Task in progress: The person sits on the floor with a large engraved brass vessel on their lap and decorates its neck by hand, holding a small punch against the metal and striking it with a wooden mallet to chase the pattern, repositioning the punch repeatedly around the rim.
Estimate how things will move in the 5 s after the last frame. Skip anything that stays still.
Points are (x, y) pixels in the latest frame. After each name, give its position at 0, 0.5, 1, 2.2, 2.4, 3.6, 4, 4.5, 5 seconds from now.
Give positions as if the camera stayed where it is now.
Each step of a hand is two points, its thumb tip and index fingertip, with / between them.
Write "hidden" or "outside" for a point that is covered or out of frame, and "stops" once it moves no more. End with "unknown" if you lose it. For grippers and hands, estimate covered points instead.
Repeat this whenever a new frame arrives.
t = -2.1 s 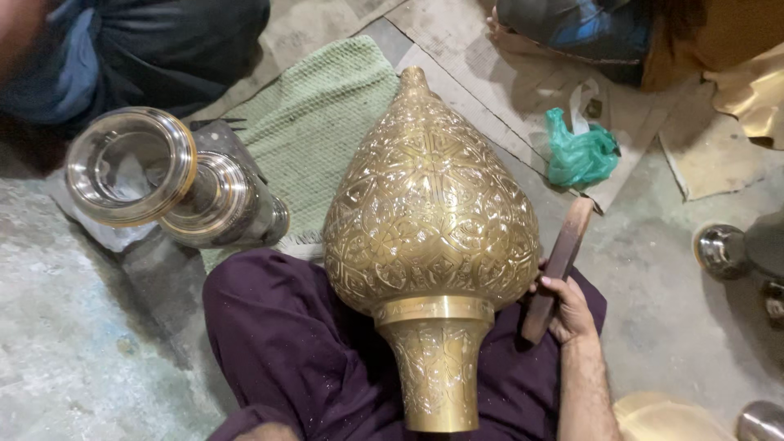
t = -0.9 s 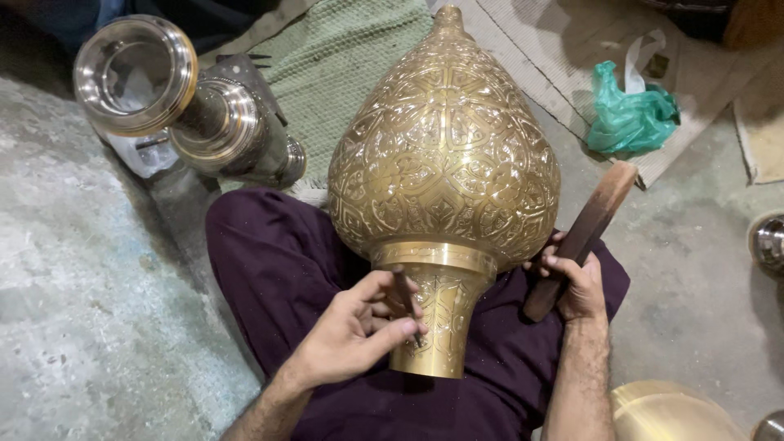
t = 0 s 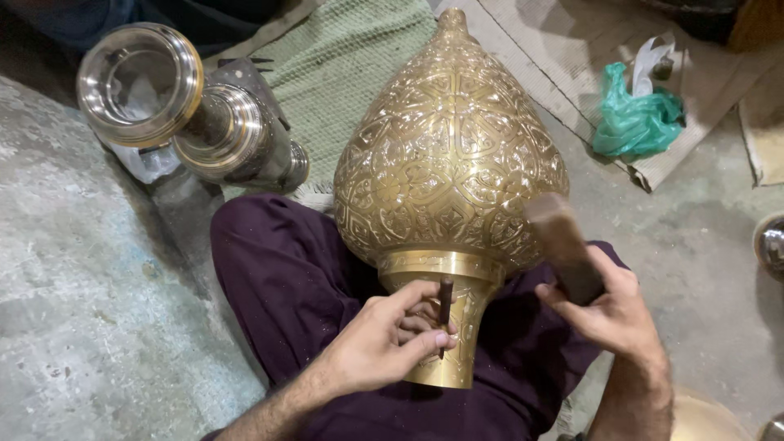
wooden mallet stick: (570, 254) (552, 256) (543, 264) (578, 336) (581, 351) (653, 432) (626, 428) outside (616, 415)
small dark metal punch: (445, 316) (450, 320) (453, 325) (489, 342) (494, 349) (496, 390) (488, 394) (482, 396) (472, 382)
left hand: (444, 339)/(445, 294) (449, 344)/(454, 298) (451, 347)/(458, 302) (465, 364)/(495, 334) (468, 370)/(503, 342) (458, 389)/(500, 386) (451, 391)/(495, 390) (446, 391)/(487, 391) (440, 386)/(479, 380)
right hand: (546, 293)/(559, 264) (559, 288)/(564, 251) (561, 302)/(553, 262) (557, 347)/(566, 324) (563, 357)/(574, 334) (569, 376)/(598, 370) (563, 379)/(594, 375) (573, 369)/(608, 370) (568, 373)/(593, 357)

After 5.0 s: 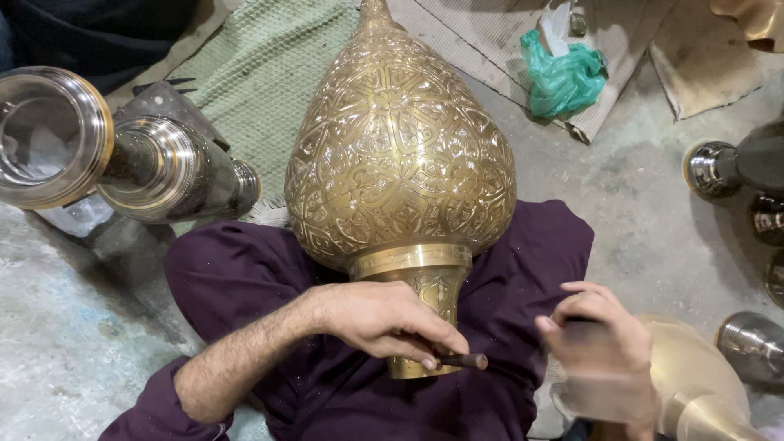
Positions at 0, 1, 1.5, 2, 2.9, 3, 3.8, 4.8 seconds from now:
wooden mallet stick: (590, 358) (507, 276) (503, 218) (477, 225) (467, 211) (477, 224) (467, 221) (441, 254)
small dark metal punch: (458, 360) (430, 309) (415, 309) (409, 311) (407, 307) (406, 309) (400, 325) (396, 350)
left hand: (429, 372)/(464, 357) (430, 334)/(435, 297) (417, 333)/(415, 296) (415, 332)/(405, 302) (415, 330)/(402, 294) (416, 329)/(401, 296) (412, 336)/(402, 313) (413, 356)/(399, 338)
right hand: (543, 330)/(561, 311) (526, 300)/(523, 262) (512, 249)/(515, 219) (505, 244)/(498, 217) (500, 233)/(493, 211) (500, 226)/(494, 210) (479, 213)/(471, 201) (479, 233)/(453, 221)

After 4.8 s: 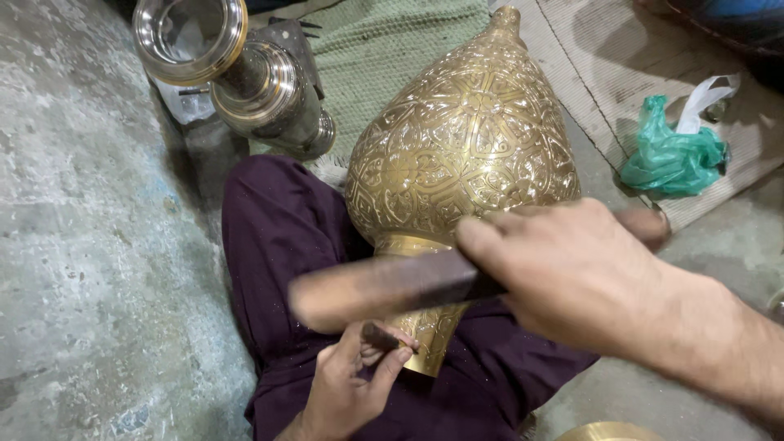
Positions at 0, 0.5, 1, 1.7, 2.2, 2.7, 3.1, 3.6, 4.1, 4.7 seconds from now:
wooden mallet stick: (472, 271) (505, 276) (495, 287) (505, 281) (505, 290) (515, 277) (538, 264) (550, 256) (545, 241) (524, 232)
small dark metal punch: (391, 341) (395, 354) hidden hidden hidden (415, 337) (414, 306) (432, 303) (433, 302) (418, 307)
left hand: (404, 354)/(399, 332) (408, 354)/(408, 323) (411, 362)/(405, 329) (408, 358)/(408, 326) (411, 359)/(415, 333) (420, 357)/(419, 343) (414, 325)/(423, 289) (426, 324)/(439, 293) (429, 327)/(437, 290) (420, 328)/(418, 296)
right hand: (517, 268)/(497, 246) (517, 279)/(499, 255) (543, 307)/(520, 258) (524, 287)/(503, 258) (542, 282)/(516, 255) (565, 296)/(537, 258) (553, 293)/(555, 250) (539, 304)/(542, 264) (532, 296)/(536, 262) (542, 279)/(547, 250)

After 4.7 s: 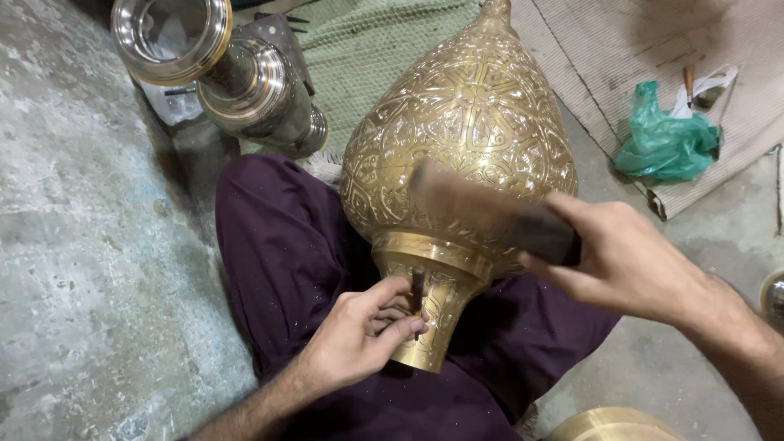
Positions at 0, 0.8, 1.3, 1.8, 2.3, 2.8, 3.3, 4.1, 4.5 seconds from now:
wooden mallet stick: (521, 223) (483, 283) (481, 250) (495, 251) (496, 257) (478, 249) (486, 258) (480, 261) (499, 272)
small dark metal punch: (416, 303) (408, 311) (402, 316) (404, 319) (405, 317) (405, 315) (407, 313) (408, 318) (410, 322)
left hand: (419, 323)/(417, 291) (406, 345)/(401, 326) (412, 337)/(406, 319) (415, 337)/(409, 319) (412, 334)/(411, 317) (413, 338)/(411, 321) (414, 335)/(411, 318) (416, 342)/(415, 323) (418, 344)/(417, 322)
right hand: (540, 270)/(544, 240) (508, 267)/(493, 247) (546, 262)/(517, 238) (532, 263)/(513, 230) (517, 270)/(502, 236) (517, 279)/(500, 239) (516, 275)/(507, 239) (511, 285)/(502, 248) (520, 289)/(509, 249)

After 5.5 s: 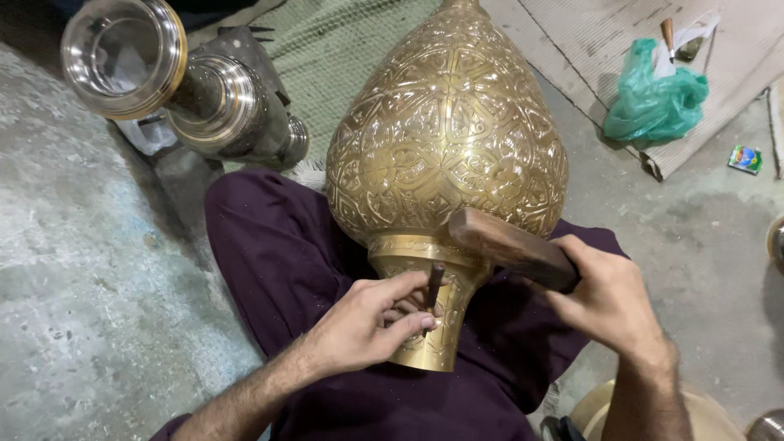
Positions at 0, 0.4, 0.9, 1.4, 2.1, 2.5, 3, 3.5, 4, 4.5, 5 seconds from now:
wooden mallet stick: (529, 254) (525, 260) (562, 254) (585, 308) (570, 416) (567, 371) (579, 337) (580, 298) (580, 327) (579, 310) (566, 328)
small dark metal punch: (431, 296) (441, 302) (451, 306) (478, 321) (480, 384) (477, 350) (477, 334) (464, 324) (466, 332) (459, 336) (452, 326)
left hand: (430, 321)/(438, 284) (437, 325)/(445, 280) (441, 330)/(458, 285) (448, 345)/(484, 315) (440, 374)/(489, 381) (447, 356)/(490, 344) (447, 350)/(485, 328) (441, 346)/(471, 319) (437, 352)/(471, 328) (431, 355)/(467, 332) (425, 344)/(448, 318)
right hand: (535, 281)/(546, 249) (540, 284)/(543, 254) (542, 290)/(545, 259) (558, 326)/(570, 303) (561, 366)/(594, 372) (566, 354)/(593, 341) (570, 341)/(579, 315) (576, 330)/(583, 300) (576, 337)/(576, 304) (578, 338)/(578, 302) (581, 338)/(585, 303)

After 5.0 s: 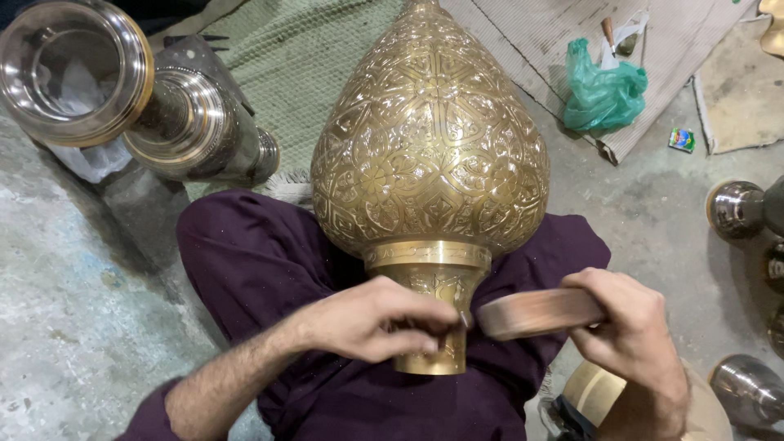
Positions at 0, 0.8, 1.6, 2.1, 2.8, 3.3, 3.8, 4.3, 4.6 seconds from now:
wooden mallet stick: (554, 311) (534, 244) (524, 249) (509, 249) (506, 259) (590, 216) (551, 224) (547, 196) (541, 165)
small dark metal punch: (453, 325) (440, 312) (438, 316) (436, 315) (437, 317) (353, 263) (318, 215) (312, 127) hidden
left hand: (429, 346)/(449, 317) (438, 338)/(441, 297) (436, 339)/(436, 301) (435, 339)/(435, 302) (438, 341)/(435, 310) (368, 285)/(362, 255) (328, 229)/(325, 208) (324, 102)/(335, 113) (340, 110)/(362, 119)
right hand: (568, 319)/(569, 285) (539, 275)/(546, 241) (538, 281)/(523, 234) (535, 268)/(531, 237) (539, 287)/(526, 247) (548, 227)/(551, 223) (527, 215)/(521, 214) (527, 166)/(507, 158) (517, 153)/(492, 146)

